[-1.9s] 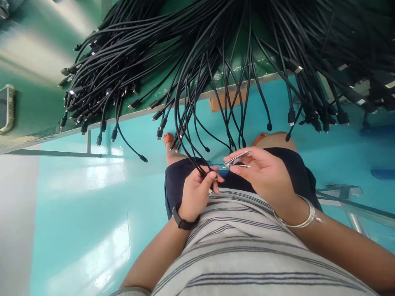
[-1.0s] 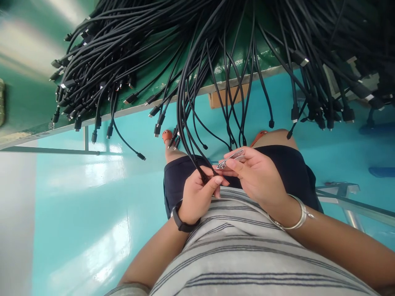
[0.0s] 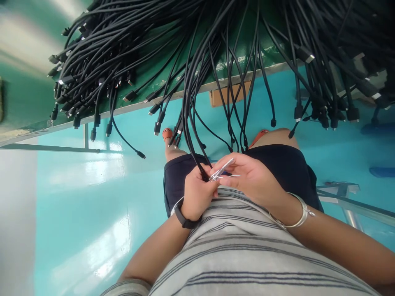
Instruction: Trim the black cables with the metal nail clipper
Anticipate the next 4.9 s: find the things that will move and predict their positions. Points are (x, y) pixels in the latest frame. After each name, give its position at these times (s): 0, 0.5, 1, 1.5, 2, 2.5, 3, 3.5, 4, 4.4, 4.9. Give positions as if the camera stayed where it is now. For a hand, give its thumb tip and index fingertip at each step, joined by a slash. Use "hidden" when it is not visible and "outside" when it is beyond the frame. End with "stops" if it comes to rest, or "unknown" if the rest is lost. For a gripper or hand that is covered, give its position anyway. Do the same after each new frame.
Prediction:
metal nail clipper: (222, 171) (263, 135) (235, 153) (203, 153) (201, 161) (281, 118) (245, 133) (215, 149) (347, 87) outside (308, 110)
bunch of black cables: (189, 111) (186, 103) (191, 101) (183, 107) (184, 99) (194, 104) (203, 106) (207, 102) (207, 83) (206, 79) (225, 95)
left hand: (225, 174)/(210, 179) (207, 150)/(202, 144) (203, 160)/(209, 160) (186, 157)/(192, 159) (180, 155)/(183, 149) (171, 146)/(175, 145) (197, 161)/(200, 161) (202, 160)/(206, 159) (179, 122)/(182, 119) (174, 127)/(181, 131) (211, 151)/(220, 154)
right hand: (218, 179)/(216, 172) (253, 138)/(253, 133) (228, 157)/(227, 153) (200, 154)/(199, 153) (194, 162)/(193, 159) (264, 124)/(265, 121) (242, 137)/(242, 136) (213, 154)/(213, 151) (315, 96)/(326, 84) (385, 49)/(380, 41) (287, 112)/(295, 106)

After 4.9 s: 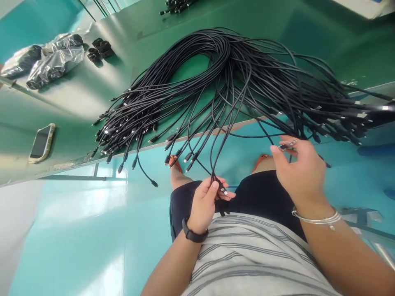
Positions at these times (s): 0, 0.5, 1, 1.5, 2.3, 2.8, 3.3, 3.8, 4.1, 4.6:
metal nail clipper: (288, 146) (258, 162) (236, 173) (235, 173) (237, 173) (238, 173) (241, 175) (242, 175) (243, 175) (241, 177)
bunch of black cables: (223, 136) (227, 138) (230, 140) (232, 142) (229, 139) (230, 141) (231, 142) (232, 142) stops
left hand: (217, 180)/(224, 182) (219, 179)/(225, 178) (223, 182)/(228, 185) (224, 183)/(229, 185) (224, 182)/(227, 187) (225, 183)/(225, 187) (232, 184)/(222, 188) (233, 184)/(223, 188) (233, 184)/(223, 189) (231, 188)/(233, 187)
right hand: (273, 147)/(278, 142) (248, 165)/(250, 160) (233, 174)/(234, 173) (231, 173)/(233, 174) (234, 171)/(235, 173) (235, 170)/(237, 174) (237, 175)/(239, 175) (237, 173)/(240, 178) (237, 172)/(241, 177) (235, 180)/(235, 178)

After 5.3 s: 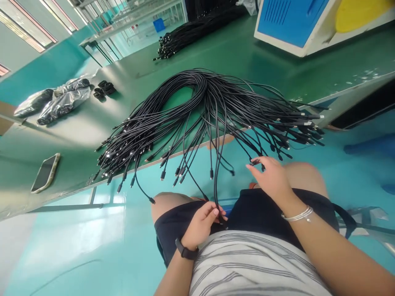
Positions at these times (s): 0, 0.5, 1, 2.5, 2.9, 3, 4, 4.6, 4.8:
metal nail clipper: (256, 163) (228, 170) (237, 161) (236, 161) (234, 162) (234, 163) (218, 161) (252, 142) (262, 136)
bunch of black cables: (217, 156) (213, 154) (215, 142) (224, 140) (224, 141) (223, 141) (214, 145) (229, 141) (232, 128)
left hand: (219, 208)/(223, 212) (216, 199)/(217, 204) (216, 170)/(220, 171) (230, 172)/(220, 179) (230, 173)/(219, 179) (230, 172)/(219, 180) (206, 188)/(209, 187) (219, 176)/(216, 168) (213, 158)/(207, 148)
right hand: (248, 165)/(251, 164) (224, 171)/(224, 173) (229, 163)/(231, 161) (234, 159)/(234, 161) (230, 161)/(232, 162) (230, 161)/(231, 163) (215, 162)/(214, 165) (249, 139)/(250, 140) (256, 134)/(257, 134)

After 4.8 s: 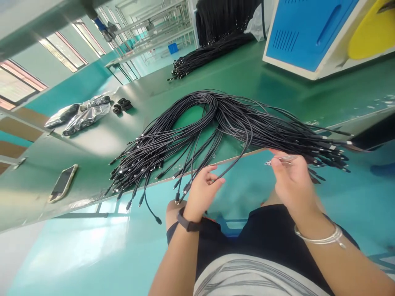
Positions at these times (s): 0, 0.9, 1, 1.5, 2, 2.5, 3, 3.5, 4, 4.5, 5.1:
metal nail clipper: (277, 161) (306, 146) (300, 156) (234, 212) (247, 202) (253, 219) (250, 220) (253, 221) (251, 226) (243, 219) outside
bunch of black cables: (244, 150) (229, 150) (229, 157) (247, 162) (256, 162) (245, 164) (244, 163) (247, 163) (243, 161) (250, 163) (240, 162)
left hand: (224, 180)/(217, 169) (216, 199)/(215, 198) (221, 207)/(221, 207) (231, 218)/(234, 230) (245, 225)/(244, 235) (243, 228)/(238, 239) (241, 228)/(239, 237) (250, 232)/(235, 236) (250, 230)/(229, 235) (247, 225)/(239, 231) (212, 210)/(217, 227)
right hand: (271, 159)/(272, 158) (300, 145)/(298, 149) (292, 153)/(291, 157) (231, 221)/(229, 216) (245, 209)/(244, 203) (249, 224)/(247, 219) (245, 223)/(244, 220) (249, 226)/(248, 221) (243, 234)/(244, 229) (239, 225)/(239, 220) (350, 144)/(330, 143)

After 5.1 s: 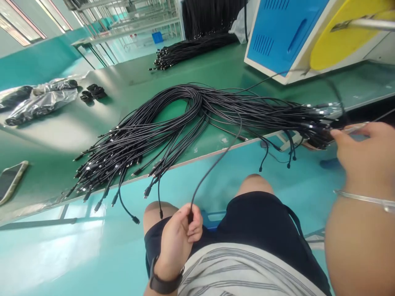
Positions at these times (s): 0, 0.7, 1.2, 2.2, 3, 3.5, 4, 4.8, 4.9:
metal nail clipper: (352, 127) (238, 204) (238, 205) (235, 212) (235, 206) hidden hidden (206, 162) (210, 162)
bunch of black cables: (221, 157) (245, 158) (238, 153) (222, 155) (226, 155) hidden hidden hidden hidden
second bunch of black cables: (181, 144) (181, 144) (181, 144) (181, 144) (181, 144) (181, 144) (183, 136) (199, 144) (203, 146)
left hand: (192, 205)/(197, 221) (226, 218)/(229, 219) (222, 217)/(235, 218) (227, 221)/(215, 232) (227, 217)/(217, 226) (167, 191)/(153, 179) (174, 159)/(168, 164) (189, 169)/(185, 174) (182, 171)/(182, 171)
right hand: (309, 139)/(295, 139) (236, 209)/(234, 203) (232, 210)/(232, 205) (228, 217)/(229, 212) (228, 212)/(227, 207) unknown

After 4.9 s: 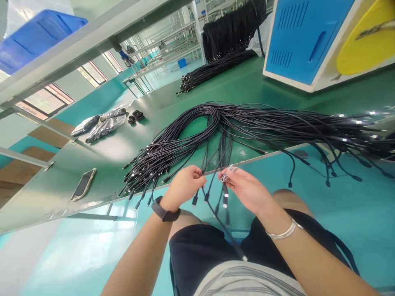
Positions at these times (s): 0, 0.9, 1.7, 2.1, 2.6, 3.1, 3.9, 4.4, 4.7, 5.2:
metal nail clipper: (228, 173) (245, 183) (249, 188) (246, 190) (249, 188) (248, 187) (248, 185) (247, 186) (247, 187) (244, 188)
second bunch of black cables: (221, 158) (226, 164) (227, 164) (227, 165) (228, 165) (228, 163) stops
left hand: (203, 180)/(203, 179) (228, 183)/(231, 186) (241, 210)/(235, 211) (222, 194)/(230, 194) (240, 197)/(235, 200) (241, 198)/(234, 200) (243, 198)/(233, 202) (240, 195)/(244, 203) (240, 196)/(243, 203) (242, 201)/(240, 202)
right hand: (226, 170)/(222, 174) (243, 180)/(241, 184) (244, 190)/(243, 186) (246, 188)/(242, 186) (250, 184)/(250, 185) (247, 183)/(248, 184) (247, 181)/(248, 183) (246, 181)/(247, 184) (245, 182)/(246, 185) (244, 185)/(243, 185)

